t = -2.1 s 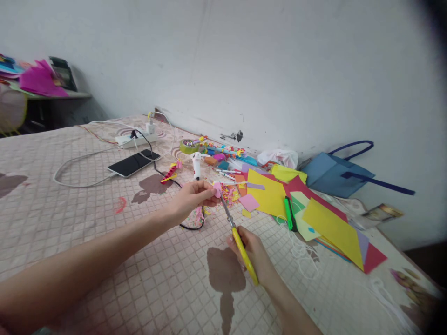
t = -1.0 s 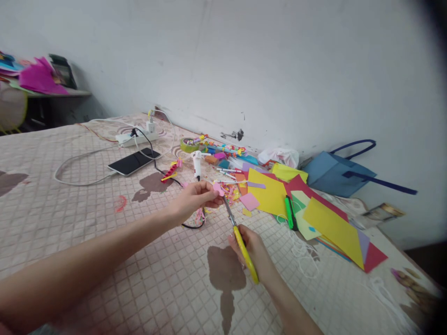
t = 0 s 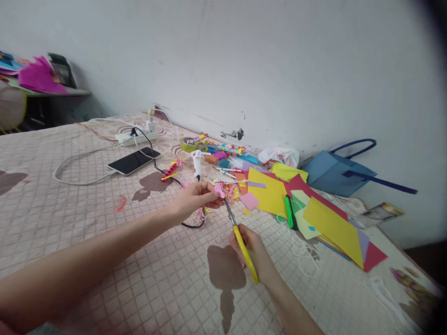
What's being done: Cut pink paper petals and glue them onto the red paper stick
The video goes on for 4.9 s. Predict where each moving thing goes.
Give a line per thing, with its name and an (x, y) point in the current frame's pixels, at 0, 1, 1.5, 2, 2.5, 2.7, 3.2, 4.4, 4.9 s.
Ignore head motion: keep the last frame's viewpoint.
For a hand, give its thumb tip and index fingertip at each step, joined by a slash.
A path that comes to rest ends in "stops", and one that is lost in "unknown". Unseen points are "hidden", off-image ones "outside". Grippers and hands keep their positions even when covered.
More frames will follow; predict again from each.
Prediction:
pink paper petal: (219, 190) (219, 190) (220, 192) (220, 191) (219, 191) (219, 191) (217, 193) (213, 195) (212, 196)

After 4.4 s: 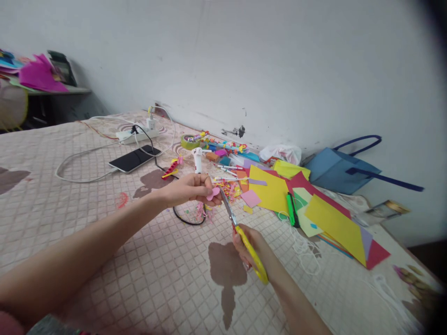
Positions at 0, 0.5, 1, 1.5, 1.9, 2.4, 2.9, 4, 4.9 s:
yellow and red handled scissors: (239, 231) (239, 232) (239, 231) (239, 231) (239, 232) (241, 224) (250, 217) (246, 222) (235, 230)
pink paper petal: (214, 193) (213, 194) (213, 193) (213, 193) (213, 194) (219, 194) (228, 208) (220, 200) (214, 188)
left hand: (215, 194)/(210, 193) (215, 195)/(209, 193) (215, 195)/(209, 194) (215, 195)/(209, 194) (215, 195)/(209, 194) (221, 196)/(214, 197) (232, 212)/(224, 213) (230, 203)/(223, 206) (221, 189)/(217, 192)
right hand: (229, 235)/(236, 244) (228, 236)/(237, 244) (228, 235)/(237, 244) (229, 236)/(238, 244) (228, 235)/(238, 243) (235, 227)/(239, 240) (237, 224)/(240, 232) (238, 222)/(239, 233) (226, 234)/(234, 242)

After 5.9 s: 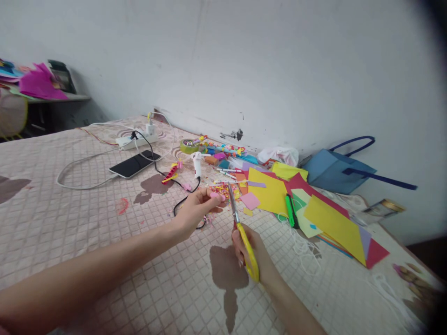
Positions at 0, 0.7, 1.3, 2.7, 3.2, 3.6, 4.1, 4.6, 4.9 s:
yellow and red handled scissors: (239, 229) (248, 222) (244, 224) stops
pink paper petal: (217, 196) (229, 226) (230, 228) (221, 213) (221, 214) (219, 213) (182, 192) (173, 188) (177, 189)
left hand: (224, 197)/(219, 202) (236, 229)/(229, 229) (235, 224)/(229, 228) (224, 212)/(219, 208) (223, 212)/(219, 208) (222, 213)/(218, 208) (187, 190)/(185, 191) (176, 184)/(177, 183) (177, 185)/(176, 183)
right hand: (230, 231)/(236, 243) (233, 229)/(241, 229) (232, 230)/(239, 225) unknown

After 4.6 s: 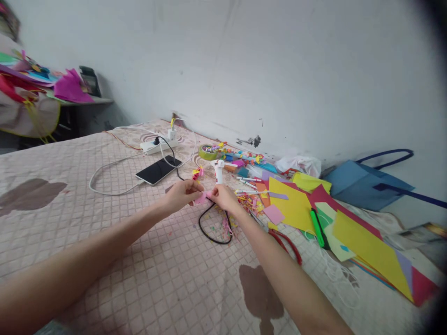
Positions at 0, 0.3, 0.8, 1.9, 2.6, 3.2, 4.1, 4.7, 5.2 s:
pink paper petal: (200, 199) (205, 200) (207, 205) (210, 203) (210, 200) (212, 200) (212, 203) (198, 220) (188, 225)
pink paper petal: (208, 195) (214, 194) (211, 202) (213, 203) (213, 199) (214, 199) (214, 202) (199, 218) (188, 222)
red paper stick with yellow trim: (197, 174) (197, 174) (197, 174) (197, 174) (197, 174) (197, 174) (195, 181) (187, 199) (181, 197)
left hand: (204, 195)/(204, 193) (206, 197)/(204, 194) (210, 200)/(207, 198) (210, 200)/(207, 202) (211, 200)/(206, 205) (206, 194)/(205, 200) (192, 190)/(189, 185) (182, 210)/(180, 209) (188, 218)/(182, 224)
right hand: (211, 195)/(215, 196) (215, 197)/(217, 200) (213, 202)/(216, 201) (219, 195)/(215, 206) (212, 201)/(214, 205) (215, 199)/(217, 204) (213, 204)/(214, 209) (199, 219)/(202, 222) (192, 222)/(196, 227)

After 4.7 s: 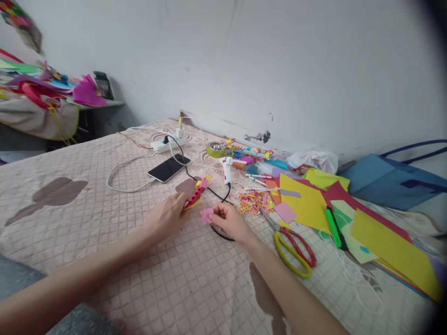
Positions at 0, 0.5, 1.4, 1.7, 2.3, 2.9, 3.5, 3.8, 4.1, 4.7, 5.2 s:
pink paper petal: (207, 216) (197, 221) (188, 225) (188, 225) (181, 221) (182, 217) (181, 217) (181, 217) (181, 217) (181, 217) (177, 208)
pink paper petal: (208, 214) (196, 217) (187, 222) (187, 222) (185, 218) stops
white hot glue gun: (227, 166) (227, 166) (241, 161) (246, 182) (234, 208) (223, 215) (222, 216) (222, 216) (220, 215) (226, 211) (237, 184)
left hand: (191, 207)/(190, 206) (197, 214)/(191, 219) (186, 221)/(186, 224) (184, 218)/(188, 222) (176, 217)/(178, 219) (169, 221)/(176, 221) (170, 222)/(176, 222) (170, 222)/(175, 223) (170, 222)/(176, 222) (170, 218)/(175, 219) (173, 208)/(174, 209)
right hand: (208, 215)/(211, 218) (201, 218)/(205, 223) (234, 169)/(237, 172) (238, 195)/(244, 205) (229, 224)/(233, 234) (220, 231)/(222, 239) (219, 232)/(219, 238) (219, 231)/(218, 238) (218, 231)/(211, 229) (223, 225)/(227, 237) (232, 193)/(234, 201)

